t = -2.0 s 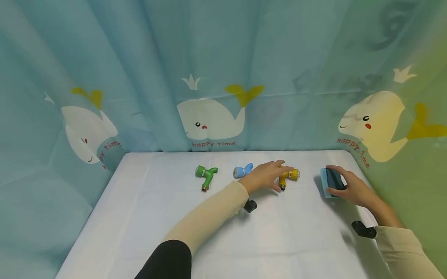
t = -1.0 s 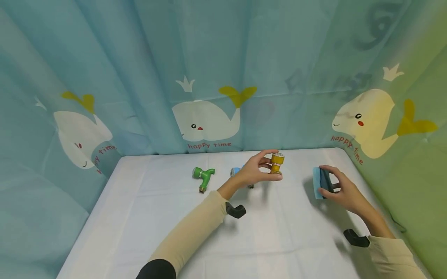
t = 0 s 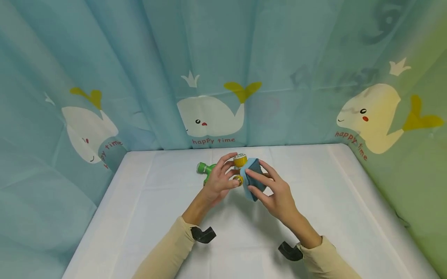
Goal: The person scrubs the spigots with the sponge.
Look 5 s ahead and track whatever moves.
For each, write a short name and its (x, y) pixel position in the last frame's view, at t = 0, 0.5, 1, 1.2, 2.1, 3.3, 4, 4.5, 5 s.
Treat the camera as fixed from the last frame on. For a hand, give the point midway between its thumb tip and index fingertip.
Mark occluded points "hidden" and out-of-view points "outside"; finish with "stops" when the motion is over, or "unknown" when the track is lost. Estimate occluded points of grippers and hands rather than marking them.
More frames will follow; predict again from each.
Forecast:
yellow spigot: (240, 166) (239, 171) (239, 175) (235, 166) (240, 174) (233, 171) (234, 182) (233, 180) (237, 185)
blue sponge: (252, 179) (255, 181) (257, 182) (247, 184) (252, 177) (249, 181) (253, 188) (257, 176) (247, 170)
left hand: (239, 166) (236, 168) (235, 172) (236, 171) (238, 175) (233, 172) (238, 183) (235, 180) (236, 175)
right hand: (250, 180) (249, 178) (252, 178) (248, 182) (258, 168) (247, 176) (246, 187) (252, 177) (244, 178)

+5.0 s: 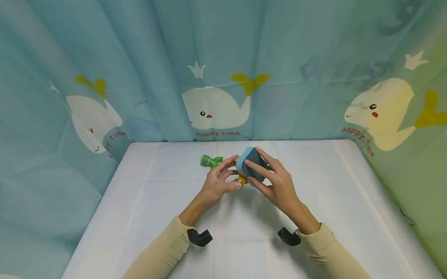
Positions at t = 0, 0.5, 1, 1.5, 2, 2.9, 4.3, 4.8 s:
yellow spigot: (242, 179) (241, 171) (239, 168) (240, 169) (239, 173) (243, 186) (233, 167) (233, 167)
blue sponge: (252, 164) (258, 163) (254, 168) (254, 178) (255, 184) (263, 169) (251, 182) (249, 180)
left hand: (241, 169) (241, 168) (240, 168) (241, 169) (243, 176) (247, 189) (231, 171) (230, 169)
right hand: (249, 173) (252, 171) (250, 175) (249, 178) (251, 182) (256, 169) (249, 175) (245, 177)

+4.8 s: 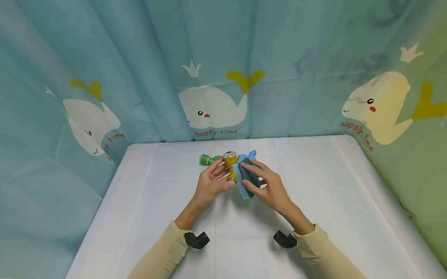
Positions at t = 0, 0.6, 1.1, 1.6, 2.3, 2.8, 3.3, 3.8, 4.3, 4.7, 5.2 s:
yellow spigot: (231, 166) (229, 163) (229, 163) (230, 161) (220, 177) (226, 182) (233, 179) (232, 175) (234, 176) (232, 175) (229, 172)
blue sponge: (247, 178) (255, 176) (246, 176) (242, 180) (266, 180) (271, 181) (270, 183) (247, 179) (251, 171) (249, 178) (244, 179)
right hand: (243, 175) (252, 171) (242, 174) (243, 177) (266, 176) (271, 178) (268, 179) (243, 176) (244, 171) (244, 175) (240, 176)

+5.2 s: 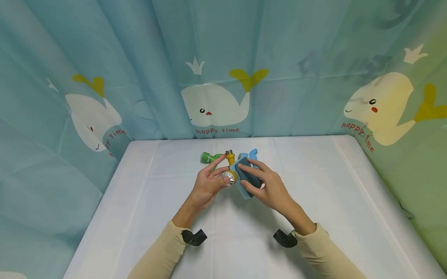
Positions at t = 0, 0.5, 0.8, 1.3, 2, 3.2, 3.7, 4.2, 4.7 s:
yellow spigot: (231, 170) (232, 175) (234, 175) (233, 183) (238, 184) (223, 156) (230, 161) (228, 177) (231, 173)
blue sponge: (246, 177) (248, 175) (249, 172) (248, 168) (255, 167) (250, 168) (258, 164) (262, 169) (268, 170)
left hand: (228, 167) (231, 172) (235, 174) (234, 173) (240, 184) (218, 152) (219, 155) (225, 170) (235, 171)
right hand: (242, 175) (241, 179) (240, 179) (241, 176) (250, 164) (244, 168) (256, 161) (261, 166) (267, 166)

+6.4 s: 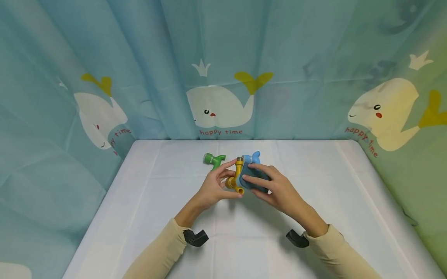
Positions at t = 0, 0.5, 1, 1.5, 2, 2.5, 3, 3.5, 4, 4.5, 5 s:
yellow spigot: (237, 179) (237, 180) (229, 182) (233, 186) (236, 184) (228, 184) (240, 190) (259, 174) (293, 165) stops
blue spigot: (254, 158) (254, 158) (254, 158) (254, 158) (254, 158) (254, 158) (254, 158) (254, 158) (254, 158) (254, 158) (262, 162)
blue sponge: (254, 177) (255, 169) (247, 176) (249, 171) (255, 166) (245, 177) (261, 171) (307, 173) (341, 183) (340, 185) (335, 189)
left hand: (239, 178) (239, 178) (237, 177) (239, 180) (240, 182) (237, 179) (243, 194) (265, 176) (298, 167) (266, 160) (261, 162)
right hand: (248, 184) (248, 182) (245, 184) (245, 180) (247, 177) (241, 185) (259, 167) (309, 167) (349, 174) (346, 176) (341, 180)

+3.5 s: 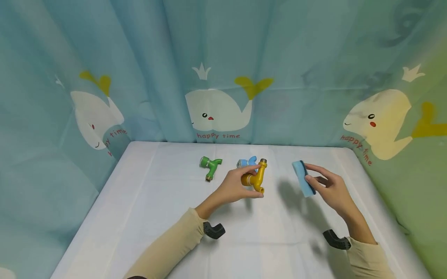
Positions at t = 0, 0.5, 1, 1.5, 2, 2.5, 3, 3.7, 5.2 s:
yellow spigot: (256, 178) (289, 170) stops
blue spigot: (249, 163) (249, 163) (249, 163) (259, 166) (249, 161) (243, 170) (234, 173) (229, 184) (229, 172)
blue sponge: (304, 178) (337, 189) (336, 191) (331, 194) (311, 193) (250, 178) (249, 177) (243, 177) (248, 188)
left hand: (262, 181) (295, 172) (263, 164) (258, 166) (243, 158) (238, 171) (233, 175) (234, 181) (235, 179)
right hand: (306, 172) (344, 180) (342, 182) (337, 186) (314, 183) (250, 178) (243, 178) (237, 187) (240, 185)

